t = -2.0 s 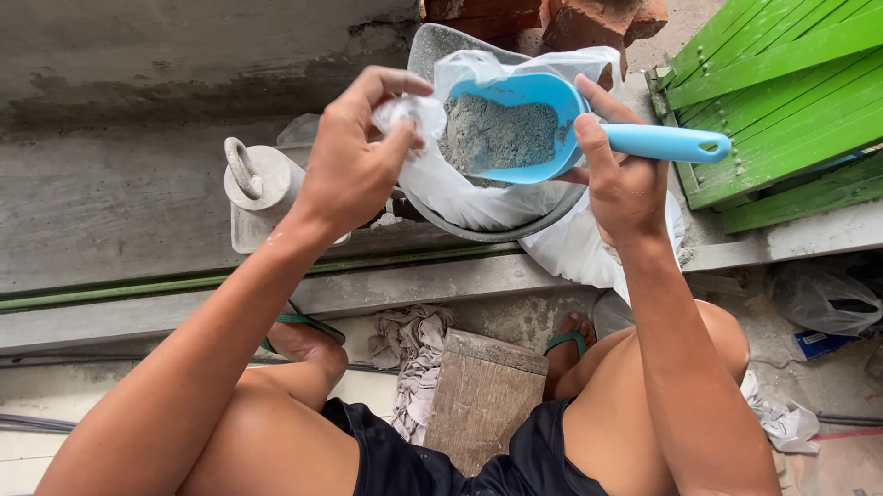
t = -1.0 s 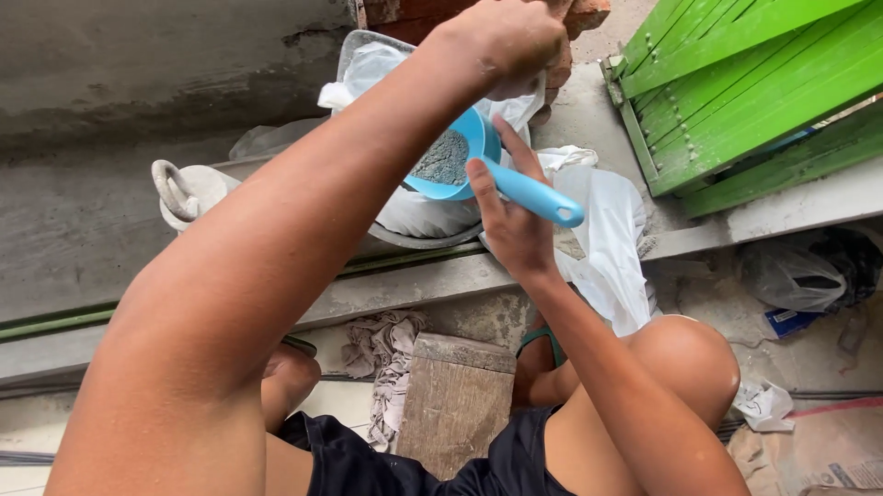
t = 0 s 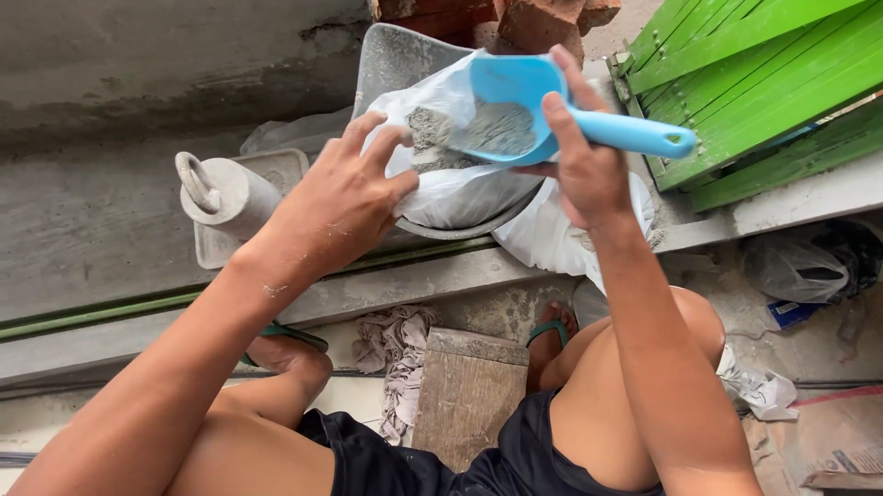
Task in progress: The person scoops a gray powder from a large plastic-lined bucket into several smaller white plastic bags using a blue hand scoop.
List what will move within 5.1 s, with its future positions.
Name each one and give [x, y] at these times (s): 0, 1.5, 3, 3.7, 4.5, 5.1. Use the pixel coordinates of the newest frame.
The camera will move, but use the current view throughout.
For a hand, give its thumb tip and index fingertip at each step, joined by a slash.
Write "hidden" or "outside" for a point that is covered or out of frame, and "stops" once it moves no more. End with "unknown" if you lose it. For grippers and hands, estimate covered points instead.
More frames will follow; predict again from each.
blue plastic hand scoop: [535, 116] [507, 147] [461, 168] [490, 131] [774, 241] [627, 304]
translucent white plastic bag of powder: [448, 152] [444, 149] [427, 144] [435, 145] [413, 142] [413, 142]
opaque white plastic bag of powder: [566, 231] [566, 231] [566, 231] [566, 231] [566, 231] [589, 211]
left hand: [391, 195]/[395, 191] [353, 109]/[372, 91] [345, 104]/[365, 66] [336, 114]/[359, 82] [642, 204]/[644, 177] [576, 153]/[578, 172]
right hand: [550, 101]/[552, 56] [492, 175]/[500, 98] [467, 190]/[446, 152] [500, 172]/[480, 134] [814, 290]/[828, 269] [657, 346]/[670, 328]

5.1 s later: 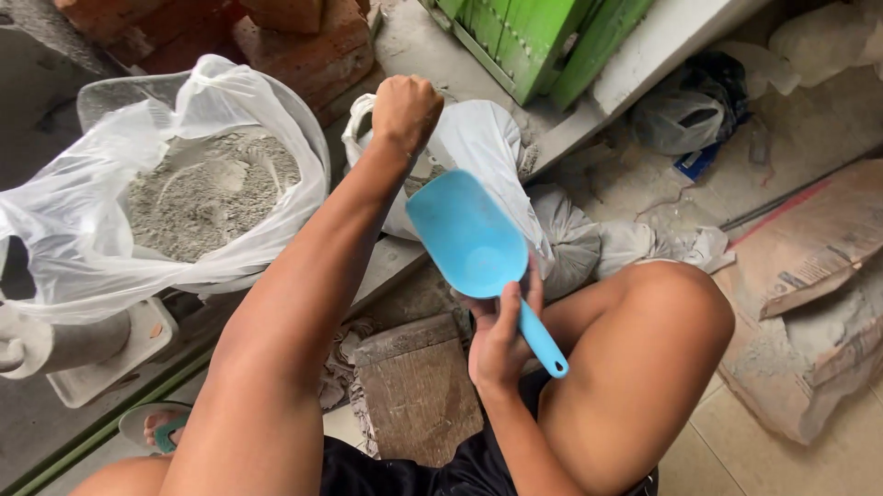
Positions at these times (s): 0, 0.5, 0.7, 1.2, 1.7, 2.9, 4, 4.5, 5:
blue plastic hand scoop: [479, 251] [482, 190] [501, 163] [491, 160] [454, 154] [462, 165] [462, 159] [440, 133] [324, 26]
opaque white plastic bag of powder: [462, 154] [443, 165] [454, 153] [451, 154] [450, 150] [443, 154] [448, 143] [379, 209] [379, 209]
left hand: [404, 109]/[416, 127] [394, 93]/[403, 112] [380, 82]/[397, 90] [372, 79]/[389, 68] [402, 68]/[389, 72] [401, 66]/[390, 73] [388, 63]/[383, 69] [342, 29]/[340, 21] [130, 163]/[135, 146]
right hand: [515, 282]/[532, 253] [500, 195]/[518, 182] [497, 172]/[521, 149] [481, 164]/[496, 134] [447, 157]/[460, 132] [481, 181]/[482, 165] [491, 183]/[500, 161] [483, 157]/[490, 131] [374, 16]/outside

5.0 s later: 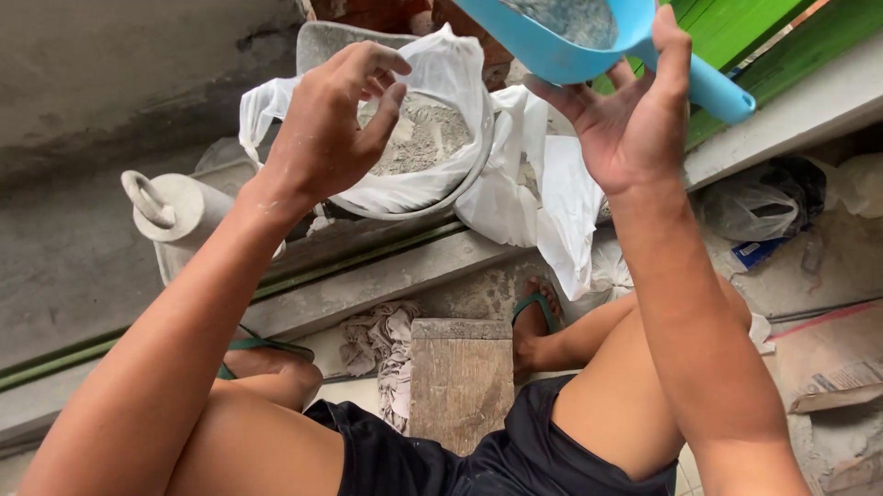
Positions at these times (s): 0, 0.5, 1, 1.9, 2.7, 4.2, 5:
blue plastic hand scoop: [586, 30] [480, 78] [444, 104] [512, 67] [409, 94] [457, 119] [465, 33]
translucent white plastic bag of powder: [407, 138] [407, 138] [387, 157] [395, 129] [375, 145] [394, 156] [376, 132]
left hand: [399, 87]/[405, 76] [314, 103]/[303, 43] [327, 55]/[306, 60] [336, 165]/[327, 166] [269, 61]/[276, 37] [479, 32]/[479, 26] [285, 125]/[251, 162]
right hand: [662, 30]/[621, 10] [552, 54]/[514, 23] [491, 84]/[475, 57] [551, 59]/[540, 20] [438, 89]/[429, 45] [451, 114]/[452, 71] [523, 64]/outside

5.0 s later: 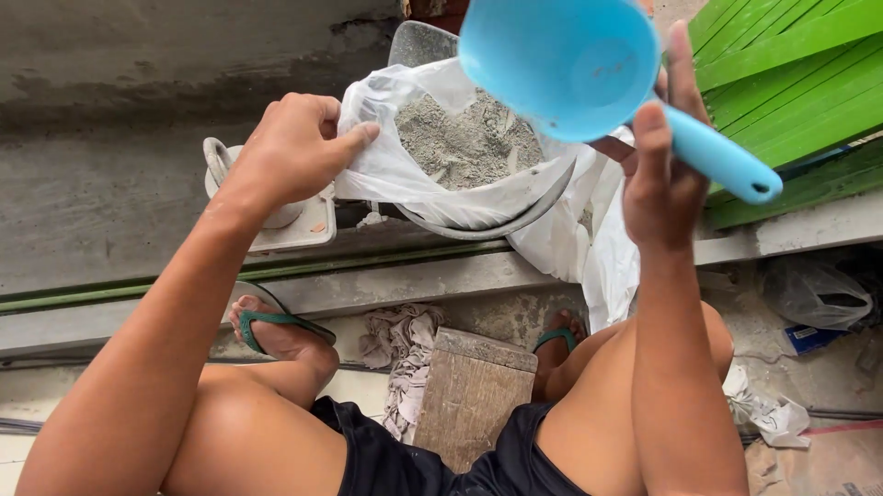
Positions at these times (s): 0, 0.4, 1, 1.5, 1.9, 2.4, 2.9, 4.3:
blue plastic hand scoop: [586, 76] [593, 45] [664, 22] [711, 6] [666, 22] [872, 190] [798, 247] [699, 188]
translucent white plastic bag of powder: [455, 145] [465, 140] [482, 140] [471, 138] [471, 146] [459, 139] stops
opaque white plastic bag of powder: [582, 227] [582, 227] [582, 227] [582, 227] [582, 227] [582, 227] [600, 216] [611, 223]
left hand: [374, 127]/[335, 158] [374, 72]/[373, 115] [398, 24]/[398, 62] [327, 5]/[345, 40] [329, 23]/[336, 54] [570, 254]/[597, 233] [583, 243]/[600, 236] [570, 223]/[552, 239]
right hand: [644, 122]/[672, 47] [642, 77]/[679, 34] [733, 41]/[689, 7] [779, 13]/outside [763, 27]/[700, 9] outside/[857, 187] [860, 300]/[788, 289] [756, 244]/[768, 221]

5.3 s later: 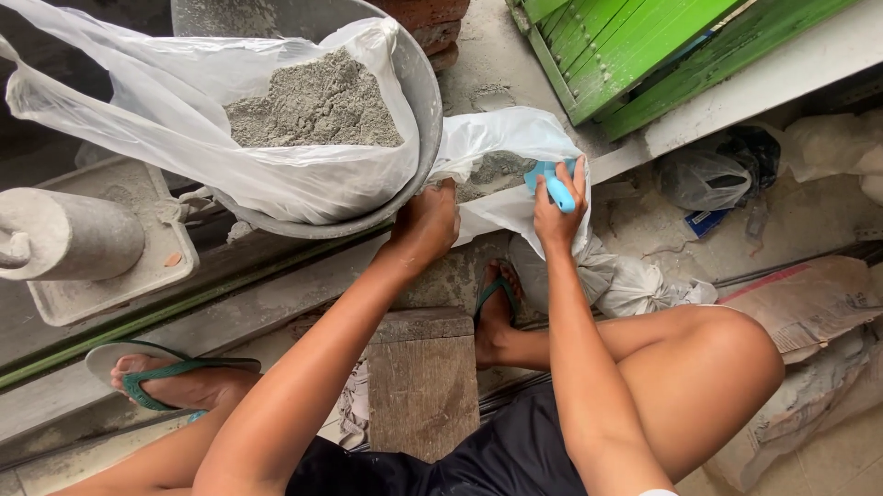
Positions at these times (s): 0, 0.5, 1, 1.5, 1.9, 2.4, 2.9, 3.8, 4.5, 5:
blue plastic hand scoop: [549, 179] [507, 171] [502, 171] [527, 171] [527, 179] [527, 183] [535, 178] [459, 9] [400, 51] outside
translucent white plastic bag of powder: [290, 124] [290, 124] [290, 124] [290, 124] [290, 124] [290, 124] [290, 124] [307, 135] [314, 135] [298, 148]
opaque white plastic bag of powder: [504, 176] [506, 163] [503, 151] [514, 151] [518, 157] [518, 152] [478, 201] stops
left hand: [454, 223]/[441, 203] [461, 172]/[454, 199] [461, 152]/[451, 189] [476, 163]/[469, 181] [463, 179]/[458, 125] [471, 177]/[461, 129] [493, 157]/[458, 116] [252, 1]/[245, 16] outside/[163, 7] [378, 109]/[267, 137]
right hand: [541, 176]/[559, 157] [515, 182]/[530, 162] [519, 175]/[526, 164] [567, 191]/[565, 177] [567, 200]/[564, 186] [562, 205]/[560, 193] [591, 213]/[585, 194] [598, 39]/outside [525, 47]/outside [665, 32]/outside

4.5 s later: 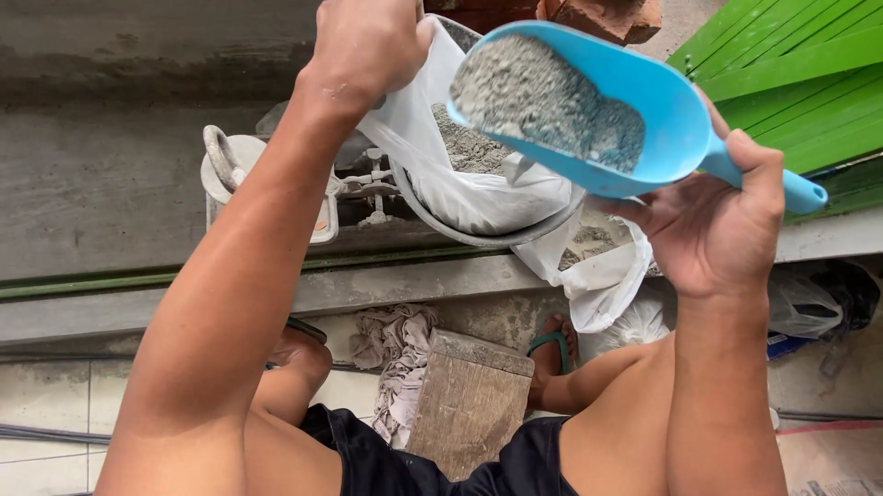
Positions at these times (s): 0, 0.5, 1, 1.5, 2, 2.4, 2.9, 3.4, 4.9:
blue plastic hand scoop: [607, 117] [742, 96] [679, 33] [572, 16] [659, 27] [564, 123] [533, 113] [534, 122] [604, 120]
translucent white plastic bag of powder: [469, 158] [492, 166] [491, 152] [475, 133] [494, 129] [487, 135] [495, 139] [497, 139] [526, 146]
left hand: [428, 29]/[408, 38] [566, 154]/[472, 152] [559, 139]/[576, 156] [486, 174]/[480, 47] [468, 122]/[471, 21] [390, 92]/[389, 61] [451, 6]/outside [445, 5]/outside [520, 57]/outside
right hand: [728, 141]/[675, 91] [846, 159]/[786, 121] [780, 118]/[712, 61] [675, 85]/[651, 44] [800, 87]/[746, 31] [664, 113]/[619, 86] [570, 119]/[562, 80] [564, 131]/[561, 86] [586, 172]/[579, 129]

